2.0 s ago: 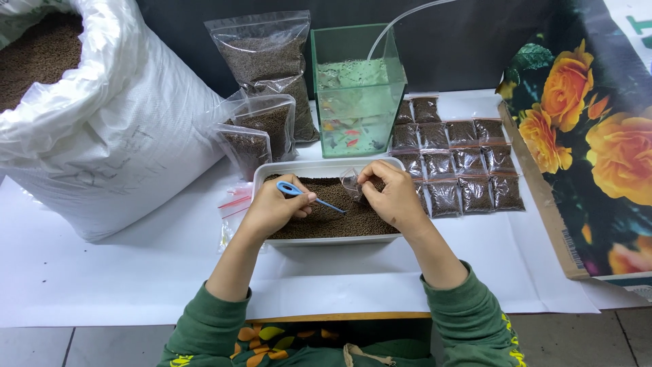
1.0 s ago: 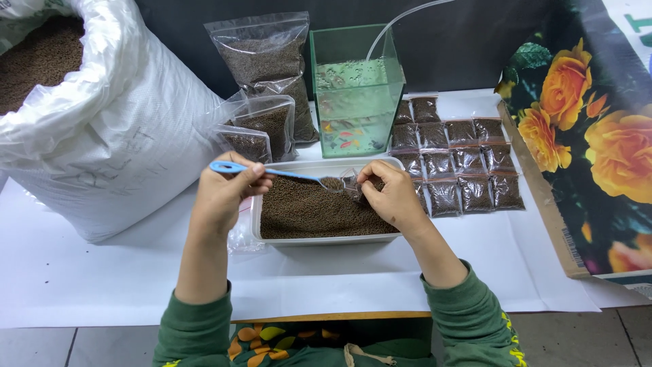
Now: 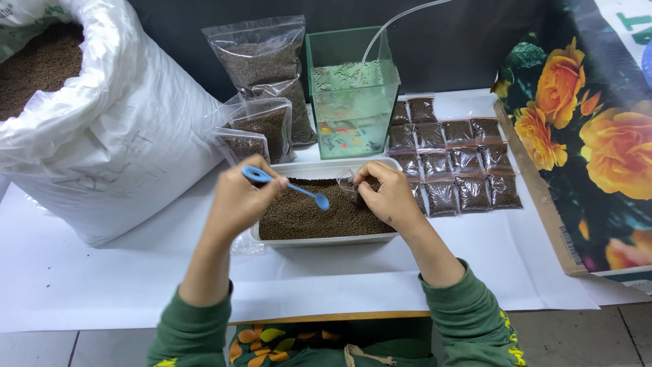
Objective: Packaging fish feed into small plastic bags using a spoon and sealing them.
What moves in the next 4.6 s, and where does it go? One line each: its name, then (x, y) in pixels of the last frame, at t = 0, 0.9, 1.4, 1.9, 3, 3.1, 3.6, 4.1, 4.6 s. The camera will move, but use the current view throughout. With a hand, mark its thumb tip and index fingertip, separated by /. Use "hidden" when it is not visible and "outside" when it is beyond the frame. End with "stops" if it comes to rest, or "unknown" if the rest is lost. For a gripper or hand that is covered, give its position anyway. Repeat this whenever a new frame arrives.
blue plastic spoon: (289, 186) (318, 206) (310, 201) (284, 171) (286, 197) (299, 202) (310, 201) stops
left hand: (284, 181)/(280, 182) (316, 204)/(310, 202) (298, 195)/(293, 196) (278, 167)/(268, 169) (277, 193)/(277, 191) (293, 201)/(293, 198) (307, 201)/(303, 199) (313, 205)/(307, 202) (307, 197)/(301, 196)

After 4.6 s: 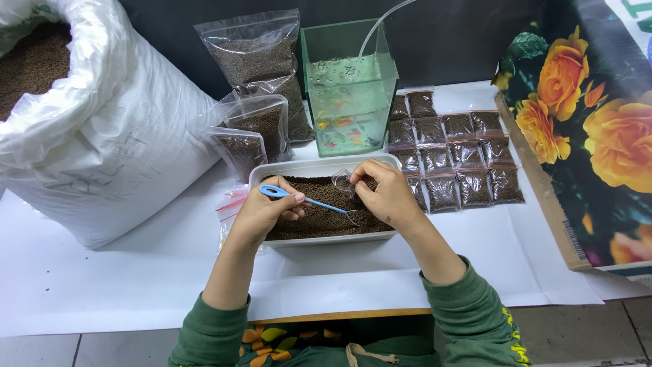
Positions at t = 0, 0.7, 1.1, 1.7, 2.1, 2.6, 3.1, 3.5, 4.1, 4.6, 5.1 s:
blue plastic spoon: (310, 201) (272, 181) (286, 168) (274, 175) (255, 177) (312, 198) (318, 206) (315, 203) (289, 195) (297, 179) (269, 183)
left hand: (305, 197)/(298, 196) (258, 176)/(251, 179) (278, 164)/(270, 166) (267, 171)/(261, 173) (248, 172)/(241, 174) (307, 198)/(304, 195) (316, 207)/(311, 205) (312, 201)/(307, 199) (276, 191)/(269, 192) (289, 180)/(281, 179) (261, 181)/(255, 183)

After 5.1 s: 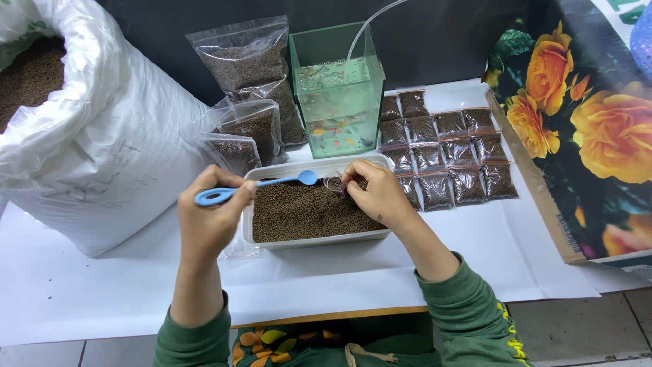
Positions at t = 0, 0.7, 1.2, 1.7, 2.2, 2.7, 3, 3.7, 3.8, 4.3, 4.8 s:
blue plastic spoon: (259, 185) (303, 208) (313, 212) (306, 207) (291, 201) (262, 182) (280, 173) (264, 184) (271, 189) (270, 189) (295, 201)
left hand: (251, 184)/(245, 185) (298, 208)/(291, 207) (309, 213)/(305, 211) (296, 202)/(289, 204) (278, 197)/(268, 200) (248, 178)/(238, 185) (274, 167)/(267, 168) (252, 181)/(249, 185) (258, 185)/(254, 191) (259, 186)/(254, 191) (287, 200)/(283, 198)

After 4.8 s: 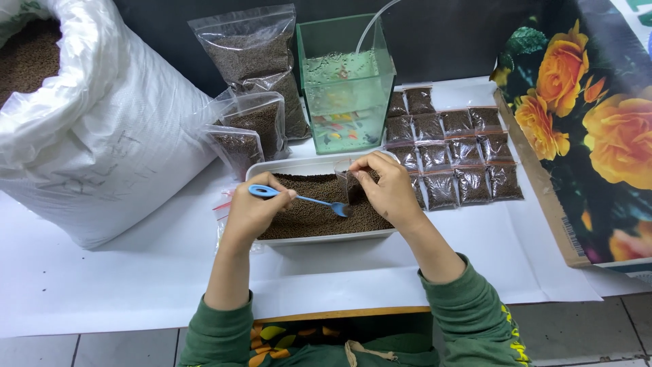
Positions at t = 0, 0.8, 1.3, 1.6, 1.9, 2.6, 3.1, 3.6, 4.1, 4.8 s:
blue plastic spoon: (300, 198) (324, 202) (307, 193) (277, 184) (274, 174) (283, 179) (274, 182) (309, 204) (310, 207) (304, 197)
left hand: (292, 197)/(287, 195) (321, 198)/(321, 199) (298, 189)/(296, 190) (264, 179)/(262, 182) (260, 172)/(258, 174) (278, 185)/(273, 184) (265, 181)/(263, 184) (310, 204)/(307, 204) (311, 205)/(306, 206) (296, 190)/(291, 192)

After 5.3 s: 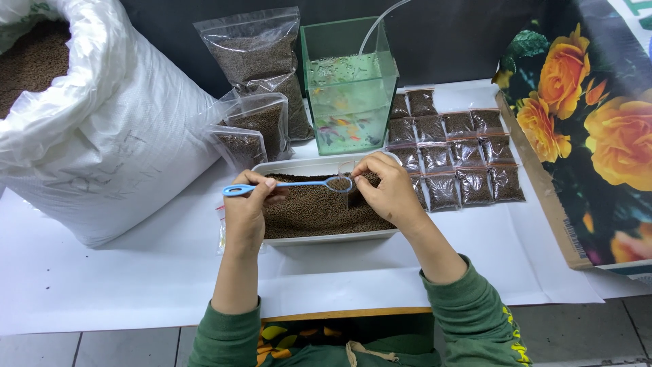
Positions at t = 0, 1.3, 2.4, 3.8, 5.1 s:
blue plastic spoon: (288, 185) (304, 200) (301, 194) (278, 181) (307, 196)
left hand: (273, 179)/(268, 183) (304, 196)/(299, 200) (291, 186)/(285, 190) (267, 181)/(269, 188) (298, 188)/(294, 192)

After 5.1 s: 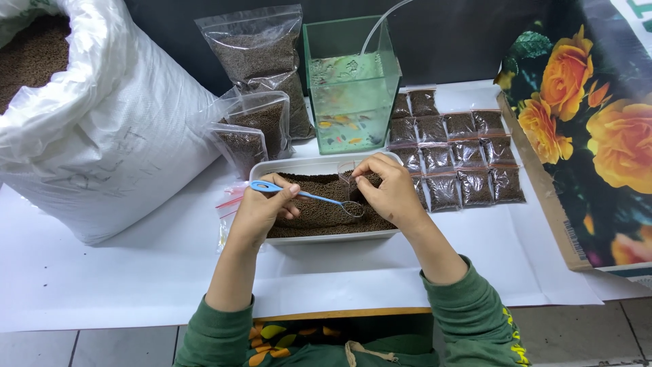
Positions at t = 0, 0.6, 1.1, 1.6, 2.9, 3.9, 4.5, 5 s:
blue plastic spoon: (308, 195) (278, 170) (288, 171) (288, 188) (310, 200) (290, 181) (296, 180) (280, 177)
left hand: (299, 187)/(295, 191) (262, 166)/(260, 174) (280, 174)/(278, 176) (283, 176)/(280, 183) (312, 196)/(306, 198) (275, 171)/(272, 177) (291, 183)/(286, 186) (274, 175)/(274, 179)

